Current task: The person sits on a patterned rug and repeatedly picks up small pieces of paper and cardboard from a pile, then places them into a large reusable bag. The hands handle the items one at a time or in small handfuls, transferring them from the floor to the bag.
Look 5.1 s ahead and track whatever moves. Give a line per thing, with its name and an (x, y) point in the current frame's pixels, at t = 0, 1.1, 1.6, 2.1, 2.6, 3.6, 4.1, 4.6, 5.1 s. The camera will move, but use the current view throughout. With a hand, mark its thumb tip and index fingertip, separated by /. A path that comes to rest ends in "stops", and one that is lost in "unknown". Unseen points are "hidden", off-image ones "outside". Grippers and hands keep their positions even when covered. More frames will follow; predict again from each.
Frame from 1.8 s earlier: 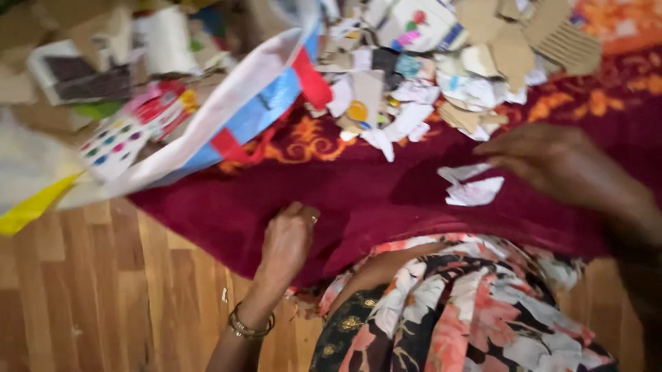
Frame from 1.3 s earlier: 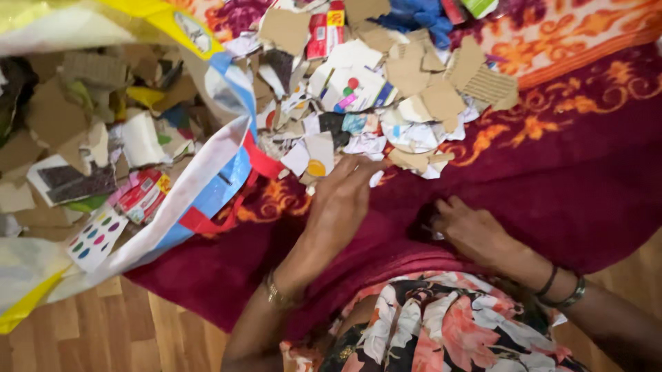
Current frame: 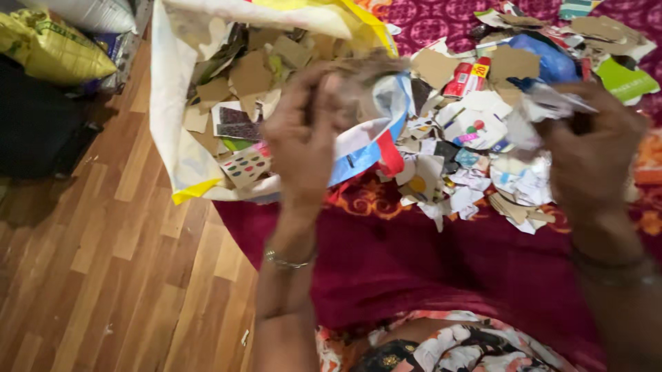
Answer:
torn white paper scraps: (543, 109) (265, 132) (265, 132) (265, 132) (265, 132) hidden hidden hidden hidden
white printed card with red and green circles: (475, 122) (475, 122) (477, 122) (471, 114) (492, 132) (258, 151) stops
brown corrugated cardboard piece: (597, 162) (597, 162) (584, 166) (612, 151) (581, 131) (303, 127) stops
left hand: (333, 84)/(335, 69) (438, 227)/(441, 205) (464, 148)/(452, 99) (460, 124)/(454, 115) (474, 145)/(463, 143) (222, 140)/(192, 110) (449, 233)/(453, 209) (443, 96)/(421, 61) (448, 106)/(439, 83)
right hand: (543, 113)/(540, 104) (601, 96)/(605, 73) (583, 184)/(607, 151) (594, 164)/(595, 152) (551, 150)/(553, 133) (312, 84)/(293, 47) (595, 116)/(592, 101) (566, 163)/(564, 153) (535, 109)/(553, 59)

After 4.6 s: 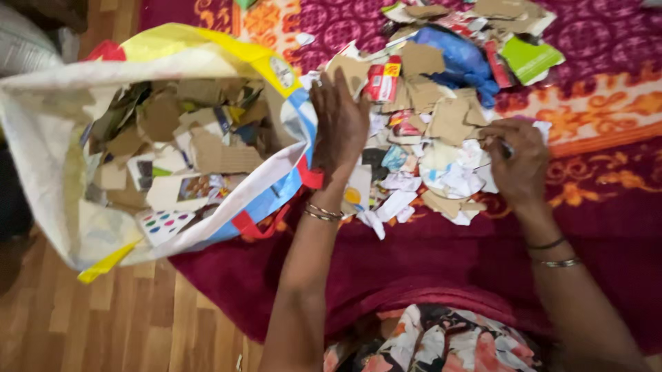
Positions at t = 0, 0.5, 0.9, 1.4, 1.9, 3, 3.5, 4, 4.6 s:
blue plastic bag: (457, 60) (443, 51) (472, 44) (660, 18) stops
grey and brown cardboard pieces: hidden (519, 13) (519, 13) (519, 13) (505, 22) outside (603, 79) (282, 113) (228, 145)
green and white carton piece: hidden hidden hidden hidden hidden hidden (461, 55) (199, 140) (190, 141)
left hand: (367, 97)/(337, 68) (375, 105)/(360, 86) (371, 105)/(359, 87) (377, 106)/(365, 84) (379, 104)/(366, 79) (459, 96)/(479, 67) (468, 68)/(463, 71) (180, 156)/(142, 126) (203, 239)/(185, 216)
right hand: (494, 141)/(490, 131) (457, 93)/(461, 43) (468, 77)/(494, 31) (638, 52)/outside outside (657, 100)/(657, 83) (601, 105)/(594, 86) (326, 129)/(343, 159) (302, 69)/(282, 41)

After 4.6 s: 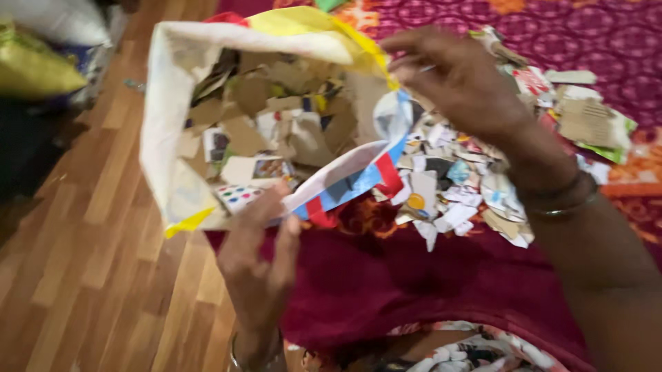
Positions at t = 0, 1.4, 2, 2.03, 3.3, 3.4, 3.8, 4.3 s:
flat brown cardboard piece: hidden (489, 104) (302, 107) (281, 107) (286, 139) stops
white carton piece with green edge: hidden (511, 140) (430, 108) (405, 106) (233, 147) stops
corrugated cardboard with crown logo: (586, 121) (586, 121) (586, 121) (586, 121) (569, 113) (573, 107) (616, 103) (592, 73)
torn ribbed cardboard piece: hidden hidden hidden hidden (517, 147) (518, 146) (531, 137) (528, 153)
left hand: (290, 215)/(279, 190) (496, 93)/(473, 76) (289, 126)/(255, 97) (271, 128)/(231, 99) (514, 134)/(510, 121) (519, 131)/(518, 119) (541, 125)/(530, 100) (505, 153)/(503, 139)
right hand: (401, 76)/(388, 48) (526, 113)/(514, 110) (450, 90)/(436, 91) (420, 94)/(407, 88) (568, 129)/(574, 117) (583, 120)/(591, 108) (659, 98)/(647, 89) (641, 90)/(647, 82)

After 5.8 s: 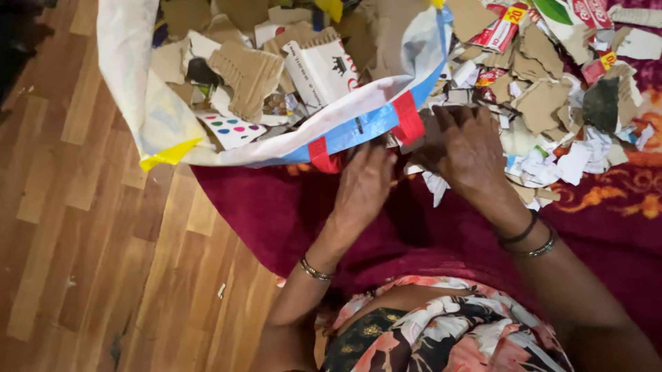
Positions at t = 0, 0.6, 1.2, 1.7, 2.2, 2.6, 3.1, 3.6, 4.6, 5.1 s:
grey card with yellow circle: (429, 145) (589, 123) (510, 123) (576, 72) (279, 50) stops
jagged brown cardboard piece: (541, 105) (541, 105) (520, 97) (587, 34) (247, 90) stops
white label scrap with blue print: hidden hidden (389, 158) (372, 168) (239, 69) stops
small off-white paper scrap: hidden hidden hidden hidden (351, 247) (372, 233) (385, 239) (416, 206) (407, 214) (405, 177)
handful of white paper scraps: hidden hidden hidden hidden hidden hidden (445, 186) (613, 178) (517, 163) (450, 172)
left hand: (390, 156)/(386, 144) (397, 150)/(390, 139) (399, 158)/(382, 128) (364, 172)/(348, 138) (244, 130)/(204, 89) (376, 244)/(377, 214) (380, 237)/(381, 232) (404, 216)/(411, 210) (398, 222)/(404, 214) (398, 180)/(395, 146)
right hand: (428, 154)/(440, 111) (583, 118)/(594, 115) (506, 118)/(513, 102) (591, 59)/(590, 51) (317, 43)/outside (529, 94)/(530, 76) (463, 184)/(450, 173) (601, 164)/(598, 163) (522, 161)/(520, 153) (441, 188)/(465, 148)

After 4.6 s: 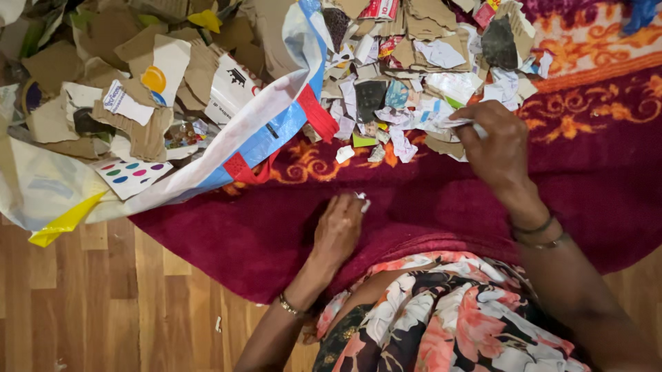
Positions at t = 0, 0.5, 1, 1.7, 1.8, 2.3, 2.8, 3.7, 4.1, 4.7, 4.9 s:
small off-white paper scrap: (362, 203) (341, 170) (374, 176) (129, 97) outside hidden hidden hidden hidden hidden hidden
handful of white paper scraps: (462, 124) (402, 148) (403, 162) (244, 39) (158, 19) (165, 69) stops
cardboard strip bunched with paper scraps: hidden hidden hidden hidden hidden hidden hidden (440, 99) (494, 90) (505, 89) (513, 89)
black card piece: (370, 98) (370, 98) (370, 98) (370, 98) (370, 98) (370, 98) (370, 98) (370, 98) (363, 105) (365, 151) (389, 214)
left hand: (360, 211)/(363, 202) (345, 170)/(332, 138) (384, 176)/(380, 154) (210, 83)/(175, 52) (126, 54)/(52, 10) (289, 191)/(280, 174) (304, 134)/(303, 130) (337, 126)/(333, 120) (368, 119)/(347, 99) (357, 153)/(347, 136) (375, 213)/(367, 183)
right hand: (461, 124)/(456, 116) (390, 169)/(403, 123) (388, 167)/(382, 148) (220, 60)/(196, 22) (123, 46)/outside (354, 22)/(340, 3) (360, 157)/(341, 133) (466, 93)/(467, 87) (526, 89)/(529, 84) (537, 96)/(542, 92) (548, 94)/(552, 85)

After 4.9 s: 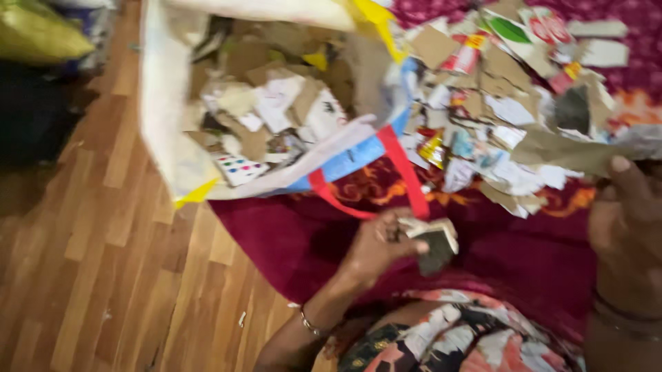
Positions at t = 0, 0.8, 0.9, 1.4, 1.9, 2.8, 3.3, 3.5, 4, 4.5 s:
cardboard strip bunched with paper scraps: (579, 152) (284, 81) stops
black card piece: (434, 249) (323, 104) stops
dark grey card piece: (572, 109) (572, 109) (572, 109) (572, 109) (572, 109) (572, 109) (566, 106) (572, 106) (560, 105) (552, 101)
crumpled white paper scrap: (459, 174) (459, 174) (459, 174) (459, 174) (459, 174) (465, 139) (467, 136) (479, 139) (469, 155) (465, 163)
left hand: (422, 246)/(418, 216) (254, 149)/(219, 108) (264, 172)/(241, 139) (446, 245)/(454, 216) (439, 184)/(428, 159) (451, 151)/(451, 122) (456, 147)/(461, 128) (461, 146)/(467, 131) (451, 165)/(457, 146) (448, 173)/(453, 153)
right hand: (616, 163)/(622, 155) (317, 74)/(303, 26) (359, 82)/(343, 48) (546, 132)/(530, 127) (514, 175)/(522, 161) (574, 132)/(577, 118) (550, 113)/(557, 101) (564, 113)/(571, 100) (542, 118)/(540, 110) (538, 125)/(527, 118)

